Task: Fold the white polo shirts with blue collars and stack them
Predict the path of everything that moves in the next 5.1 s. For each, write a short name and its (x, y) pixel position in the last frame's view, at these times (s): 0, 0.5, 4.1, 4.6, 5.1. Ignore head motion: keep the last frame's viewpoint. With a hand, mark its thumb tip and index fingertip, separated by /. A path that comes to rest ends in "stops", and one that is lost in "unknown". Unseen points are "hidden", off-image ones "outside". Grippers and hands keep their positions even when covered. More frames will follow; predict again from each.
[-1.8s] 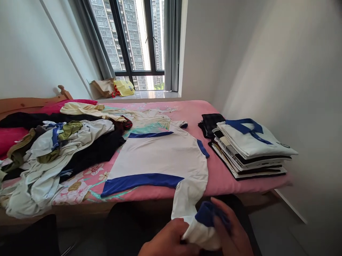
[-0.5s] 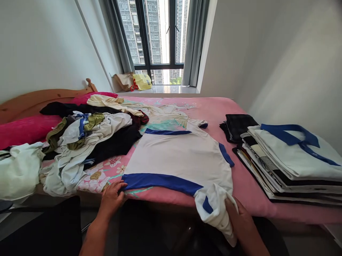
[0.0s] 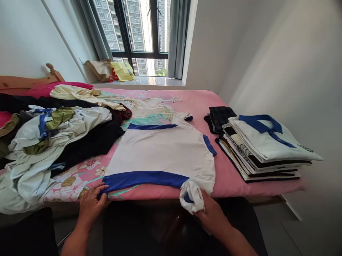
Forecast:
white long-sleeved shirt with blue side panels: (160, 152) (161, 151) (162, 145) (161, 143) (159, 143)
left hand: (105, 192)/(108, 186) (104, 192)/(107, 184) (122, 154)/(120, 152) (120, 153)/(116, 151) unknown
right hand: (197, 205)/(193, 188) (195, 197)/(196, 180) unknown

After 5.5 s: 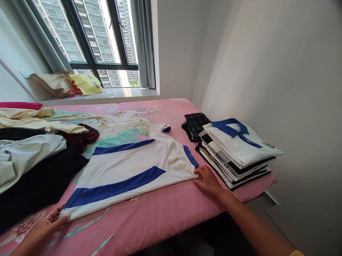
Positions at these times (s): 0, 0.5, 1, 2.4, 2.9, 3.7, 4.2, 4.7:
white long-sleeved shirt with blue side panels: (136, 169) (136, 171) (139, 170) (142, 170) (138, 171) (149, 198) (152, 196) (148, 195)
right hand: (199, 178)/(196, 175) (201, 178)/(197, 178) (193, 175)/(196, 180) (192, 179)/(182, 175) (195, 176)/(186, 176) (167, 230)/(155, 229) (166, 229)/(156, 221) (167, 232)/(156, 220)

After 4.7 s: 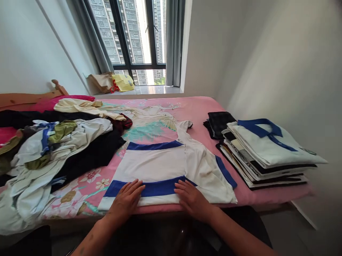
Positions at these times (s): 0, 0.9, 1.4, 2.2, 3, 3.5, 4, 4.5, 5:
white long-sleeved shirt with blue side panels: (170, 171) (178, 163) (181, 165) (174, 169) (175, 175) (172, 175) (171, 175) (169, 173) (168, 172)
left hand: (135, 195)/(141, 186) (192, 145)/(187, 149) (197, 141)/(200, 145) (136, 152)/(134, 159) (124, 187)/(124, 180) (124, 189)/(124, 182) (134, 191)/(143, 187) (146, 192)/(146, 179) (146, 190)/(146, 178)
right hand: (184, 200)/(176, 190) (199, 210)/(188, 192) (200, 211)/(188, 191) (196, 214)/(187, 186) (194, 216)/(189, 197) (193, 214)/(188, 195) (192, 215)/(187, 192) (193, 210)/(189, 188) (224, 213)/(217, 194)

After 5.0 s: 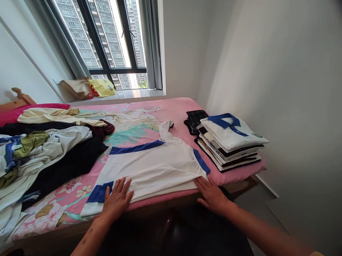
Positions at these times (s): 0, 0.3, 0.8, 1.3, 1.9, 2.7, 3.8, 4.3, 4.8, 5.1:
left hand: (131, 191)/(130, 180) (142, 182)/(148, 177) (170, 173)/(171, 163) (168, 173)/(170, 163) (166, 184)/(162, 169) (115, 198)/(113, 185) (120, 157)/(123, 151) (117, 150)/(119, 150) stops
right hand: (199, 197)/(193, 182) (203, 187)/(196, 181) (202, 178)/(199, 178) (187, 180)/(182, 171) (192, 187)/(197, 172) (167, 187)/(165, 175) (160, 158)/(157, 154) (168, 135)/(168, 134) (165, 126)/(167, 126) (166, 122)/(168, 123)

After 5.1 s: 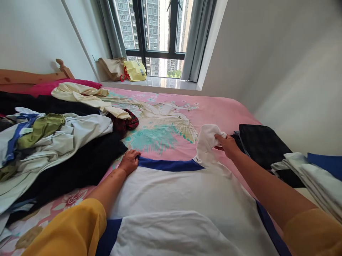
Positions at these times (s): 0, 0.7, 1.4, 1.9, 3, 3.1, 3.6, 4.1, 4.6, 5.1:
white long-sleeved shirt with blue side panels: (182, 205) outside (186, 252) (189, 242) outside outside (183, 224) (184, 228) (186, 226) (180, 229)
left hand: (137, 158)/(141, 155) (111, 203)/(120, 203) (111, 206)/(124, 196) (130, 198)/(123, 181) outside/(219, 227) outside/(217, 234) unknown
right hand: (215, 135)/(216, 135) (284, 244)/(272, 219) outside outside unknown

